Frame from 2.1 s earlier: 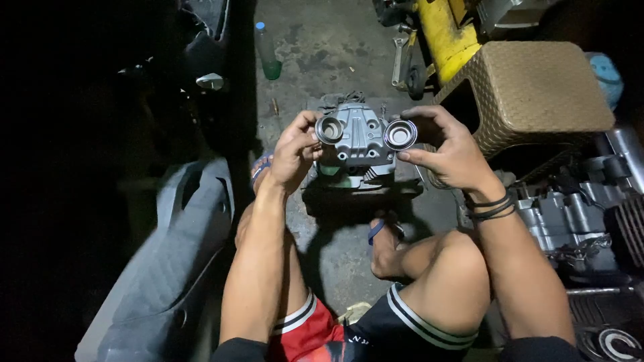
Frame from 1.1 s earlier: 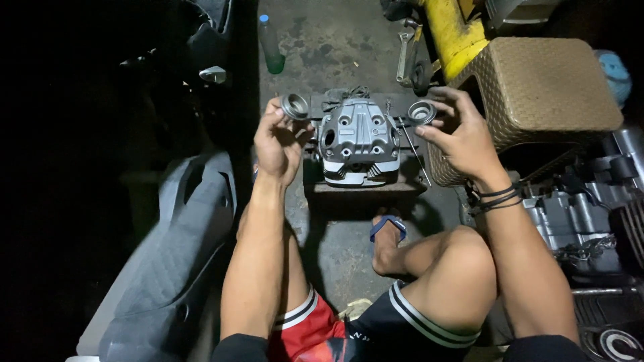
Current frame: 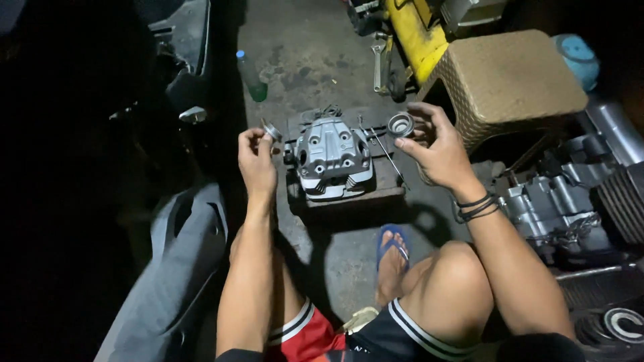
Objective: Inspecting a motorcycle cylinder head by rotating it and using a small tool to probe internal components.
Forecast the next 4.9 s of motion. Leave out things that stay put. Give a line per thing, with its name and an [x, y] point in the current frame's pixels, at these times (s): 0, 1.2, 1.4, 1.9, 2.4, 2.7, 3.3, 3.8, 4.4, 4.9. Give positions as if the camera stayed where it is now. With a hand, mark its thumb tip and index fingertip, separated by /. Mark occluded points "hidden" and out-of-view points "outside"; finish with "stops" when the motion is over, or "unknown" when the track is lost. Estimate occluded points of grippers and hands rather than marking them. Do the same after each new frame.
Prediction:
silver motorcycle cylinder head: [332, 158] [332, 158] [334, 157] [328, 154] [320, 151] [311, 154] [300, 157] [294, 159] [292, 163] [284, 158]
round metal tappet cap: [272, 132] [285, 129] [291, 130] [282, 141] [278, 143] [275, 147] [276, 157] [277, 157] [278, 162] [278, 163]
round metal tappet cap: [401, 125] [371, 168] stops
left hand: [267, 134]/[262, 132] [281, 131]/[278, 132] [287, 131]/[284, 133] [276, 141]/[273, 143] [274, 143]/[271, 145] [271, 149]/[268, 149] [272, 160]/[270, 159] [273, 160]/[272, 159] [273, 164]/[271, 163] [271, 164]/[274, 165]
right hand: [397, 143]/[414, 106] [374, 142]/[383, 132] [367, 138]/[370, 145] [364, 144]/[362, 149] [354, 155]/[357, 152] [343, 159]/[342, 149] [336, 165]/[326, 162] [330, 170]/[322, 165] [318, 180]/[314, 166] [308, 170]/[304, 158]

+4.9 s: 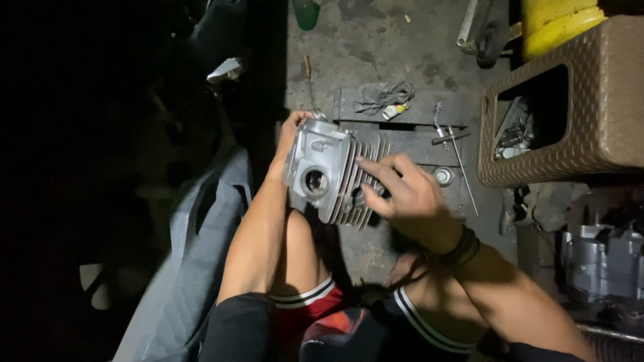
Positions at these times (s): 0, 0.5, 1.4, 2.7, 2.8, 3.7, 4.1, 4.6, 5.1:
silver motorcycle cylinder head: [336, 173] [336, 169] [352, 173] [351, 170] [352, 172] [350, 171] [347, 172] [344, 175] [339, 172]
round metal tappet cap: [318, 116] [324, 114] [337, 109] [335, 108] [336, 109] [335, 107] [332, 109] stops
left hand: [309, 117]/[313, 117] [308, 118]/[313, 116] [331, 109]/[327, 107] [329, 110]/[327, 106] [329, 110]/[327, 107] [329, 109]/[325, 106] [327, 110]/[324, 107] [328, 113]/[327, 109] [327, 115]/[326, 113]
right hand: [363, 183]/[361, 165] [363, 178]/[362, 157] [366, 221]/[340, 194] [361, 220]/[349, 190] [364, 221]/[349, 191] [359, 220]/[345, 186] [359, 216]/[347, 181] [385, 198]/[404, 178] [383, 196]/[404, 156]

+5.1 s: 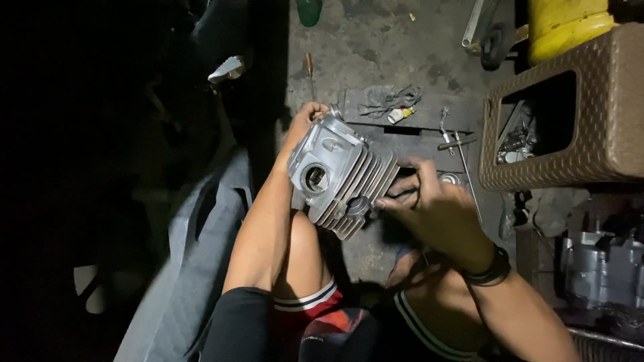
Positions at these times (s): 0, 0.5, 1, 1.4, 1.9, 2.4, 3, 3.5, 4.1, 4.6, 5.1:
silver motorcycle cylinder head: [340, 175] [346, 176] [358, 184] [361, 191] [356, 197] [360, 195] [370, 181] [378, 169] [379, 174] [380, 171] [386, 171]
round metal tappet cap: [336, 112] [337, 108] [334, 109] [331, 113] [331, 115] [331, 115] [330, 117] [325, 117] [330, 113] [337, 106] [325, 130]
left hand: [329, 114]/[328, 112] [331, 111]/[329, 108] [326, 113]/[323, 108] [323, 118]/[319, 110] [325, 122]/[319, 113] [327, 124]/[321, 114] [328, 123]/[320, 117] [326, 122]/[316, 115] [331, 120]/[320, 114] [332, 115]/[325, 102] [317, 132]/[316, 125]
right hand: [386, 202]/[409, 161] [385, 213]/[407, 158] [391, 221]/[412, 152] [389, 232]/[413, 156] [388, 242]/[410, 163] [394, 238]/[414, 160] [425, 160]/[417, 142] [415, 123]/[415, 122] [412, 131]/[413, 131] [432, 132]/[430, 128] [457, 172]/[479, 151]

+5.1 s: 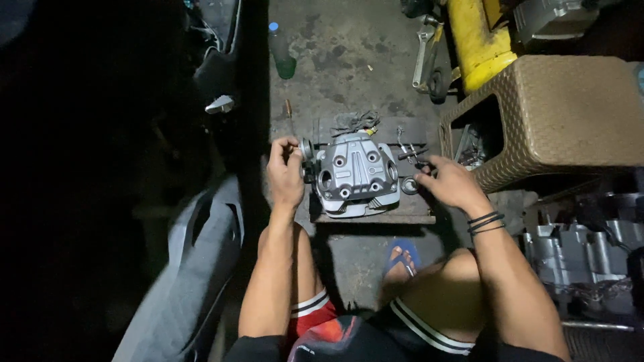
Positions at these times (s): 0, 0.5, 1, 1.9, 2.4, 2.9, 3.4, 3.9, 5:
round metal tappet cap: [306, 149] [321, 172] [321, 177] stops
round metal tappet cap: [409, 185] [404, 184] [399, 179] [396, 165] [392, 169] stops
left hand: [299, 150]/[298, 146] [319, 175]/[313, 166] [322, 179]/[314, 170] [322, 183]/[314, 174] [321, 181]/[318, 167] [320, 184]/[320, 172] [320, 186]/[320, 174] [319, 187]/[318, 172] [316, 185]/[312, 174]
right hand: [415, 176]/[431, 161] [403, 202]/[408, 174] [403, 196]/[408, 173] [407, 162]/[413, 148] [396, 172]/[401, 166] [399, 175]/[401, 159] [400, 176]/[399, 161] [399, 176]/[397, 163] [396, 166]/[409, 176]

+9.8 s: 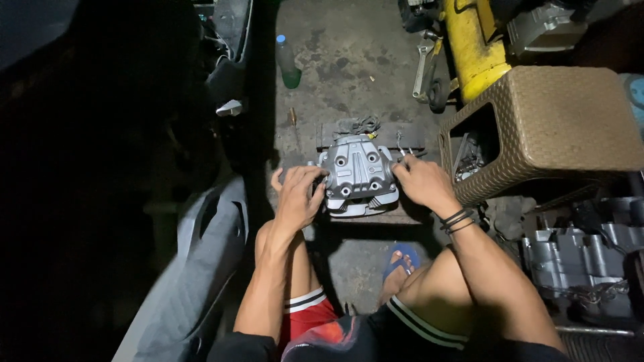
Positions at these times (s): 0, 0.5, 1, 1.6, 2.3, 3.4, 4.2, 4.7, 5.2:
dirty gray rag: [356, 126] [356, 126] [356, 126] [353, 128] [316, 68] [345, 119] [330, 124] [336, 130] [308, 128]
thin metal T-handle tool: hidden [425, 184] [418, 167] [434, 160] [459, 143] [359, 137] [361, 139] [374, 163] [480, 112]
left hand: [323, 184]/[327, 174] [309, 178]/[305, 165] [311, 134]/[313, 129] [333, 127]/[332, 127] [304, 66]/[301, 62] [343, 113]/[341, 113] [327, 125]/[324, 119] [341, 125]/[336, 124] [304, 119]/[308, 115]
right hand: [399, 166]/[406, 172] [430, 157]/[439, 153] [428, 176]/[438, 182] [437, 167]/[446, 156] [470, 123]/[466, 120] [365, 142]/[359, 144] [371, 157]/[369, 155] [381, 175]/[383, 169] [462, 152]/[481, 124]

